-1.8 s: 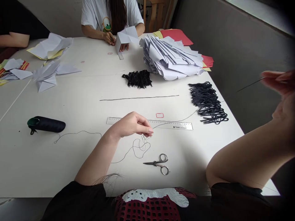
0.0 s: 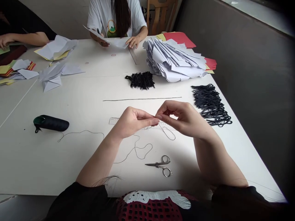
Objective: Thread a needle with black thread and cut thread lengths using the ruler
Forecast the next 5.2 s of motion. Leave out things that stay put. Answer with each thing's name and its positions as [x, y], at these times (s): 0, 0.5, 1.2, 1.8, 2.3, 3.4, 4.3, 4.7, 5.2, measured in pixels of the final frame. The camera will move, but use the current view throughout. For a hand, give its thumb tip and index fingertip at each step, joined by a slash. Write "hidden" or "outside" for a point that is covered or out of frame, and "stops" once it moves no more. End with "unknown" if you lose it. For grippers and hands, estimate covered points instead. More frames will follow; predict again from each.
small metal scissors: [158, 165] [158, 165] [158, 165] [158, 165] [158, 165] [169, 150] [167, 150] [165, 150] [165, 148]
left hand: [161, 121]/[159, 122] [160, 123]/[157, 127] [158, 131]/[163, 123] [164, 128]/[164, 133] [160, 126]/[160, 131] [159, 129]/[159, 133] [159, 133]/[158, 138] [158, 133]/[157, 138] [160, 132]/[159, 135]
right hand: [158, 117]/[159, 120] [157, 115]/[158, 118] [161, 120]/[163, 123] [163, 118]/[164, 120] [172, 120]/[168, 113] [170, 163]/[174, 164] [162, 161]/[175, 162] [159, 161]/[174, 161] [162, 158]/[174, 158]

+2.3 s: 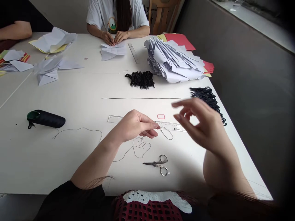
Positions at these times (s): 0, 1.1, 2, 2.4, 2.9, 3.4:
small metal scissors: [156, 164] [168, 148] [165, 149] [163, 148] [163, 146] [159, 168]
left hand: [161, 124]/[161, 129] [160, 128]/[159, 132] [159, 132]/[158, 136] [158, 132]/[157, 136] [161, 130]/[159, 134] [163, 117]/[164, 122]
right hand: [174, 119]/[170, 112] [170, 161]/[173, 163] [162, 160]/[174, 161] [159, 160]/[173, 159] [161, 157]/[173, 157] [167, 170]/[163, 165]

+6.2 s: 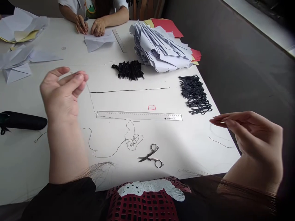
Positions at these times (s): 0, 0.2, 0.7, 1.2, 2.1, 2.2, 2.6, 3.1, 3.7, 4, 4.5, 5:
long black thread: [133, 140] [132, 141] [130, 141] [127, 142] [128, 141] [129, 141] [128, 140] [126, 143] [126, 143] [126, 141] [128, 134] [134, 128]
short black thread piece: [218, 136] [205, 134] stops
sewing needle: [73, 73] [101, 83] [112, 88] [121, 96] [136, 108] [137, 110] [137, 113] [101, 79] [114, 86] [122, 88] [131, 91] [139, 93]
left hand: [82, 79]/[69, 70] [101, 83]/[93, 80] [115, 90]/[111, 83] [54, 63]/[39, 45] [137, 111]/[136, 112] [136, 112]/[136, 113] [139, 116]/[137, 118] [103, 83]/[100, 89] [116, 87]/[112, 96] [121, 89]/[118, 97] [132, 94]/[130, 98] [141, 98]/[139, 99]
right hand: [227, 120]/[224, 121] [206, 120]/[204, 120] [154, 124]/[151, 123] [139, 140]/[137, 142] [135, 107]/[138, 109] [138, 106]/[141, 109] [139, 110]/[141, 113] [130, 132]/[133, 133] [133, 141]/[134, 142] [130, 142]/[131, 143] [141, 113]/[142, 117] [146, 99]/[148, 106]

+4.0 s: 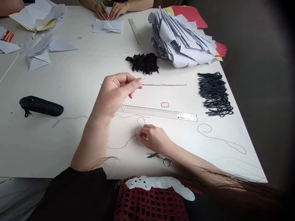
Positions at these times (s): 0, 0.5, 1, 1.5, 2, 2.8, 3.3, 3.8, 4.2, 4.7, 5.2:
long black thread: [140, 135] [146, 128] [152, 122] [153, 121] [153, 122] [155, 125] [156, 129] [155, 128] [155, 129] stops
sewing needle: [144, 79] [153, 82] [162, 85] [168, 90] [168, 88] [167, 87] [172, 94] [173, 101] [171, 95] [169, 99] [169, 98]
left hand: [143, 79]/[139, 88] [155, 85]/[151, 90] [164, 91]/[161, 92] [169, 96]/[169, 98] [169, 92]/[167, 94] [168, 88]/[168, 95] [179, 99]/[176, 105] [176, 104]/[175, 107] [175, 100]/[174, 102] [176, 101]/[172, 106] [173, 100]/[171, 107]
right hand: [140, 137]/[142, 138] [161, 107]/[161, 111] [169, 92]/[169, 101] [165, 97]/[162, 109] [168, 96]/[167, 95] [170, 104]/[170, 106] [173, 96]/[173, 100] [174, 95]/[175, 101] [179, 91]/[169, 92] [171, 97]/[167, 102] [171, 98]/[165, 98]

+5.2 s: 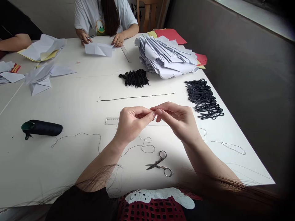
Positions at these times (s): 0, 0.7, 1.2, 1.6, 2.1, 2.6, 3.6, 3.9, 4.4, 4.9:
sewing needle: [154, 112] [155, 112] [154, 113] [158, 113] [156, 112] [165, 107] [226, 86] [172, 112] [161, 114] [197, 87]
left hand: [158, 113]/[158, 119] [161, 115]/[159, 119] [160, 114]/[159, 121] [160, 115]/[158, 120] [160, 114]/[159, 118] [162, 119]/[160, 122] [119, 132]/[120, 131] [141, 114]/[142, 106] [159, 121]/[157, 122] [159, 126]/[155, 128]
right hand: [155, 111]/[152, 111] [155, 111]/[153, 114] [154, 111]/[155, 113] [158, 107]/[161, 111] [156, 109]/[157, 113] [167, 100]/[170, 106] [234, 75]/[241, 79] [172, 111]/[173, 111] [161, 111]/[164, 114] [212, 79]/[219, 84]

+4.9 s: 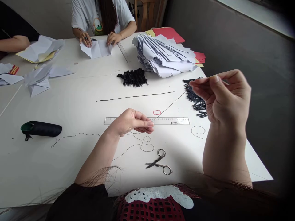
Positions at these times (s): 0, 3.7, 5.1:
small metal scissors: [156, 163] [156, 163] [164, 142]
long black thread: [144, 139] [140, 146] [136, 146]
left hand: [157, 124]/[153, 127] [145, 113]/[142, 117] [151, 125]/[148, 126]
right hand: [208, 77]/[215, 82] [166, 165]/[163, 154] [161, 152]/[173, 151]

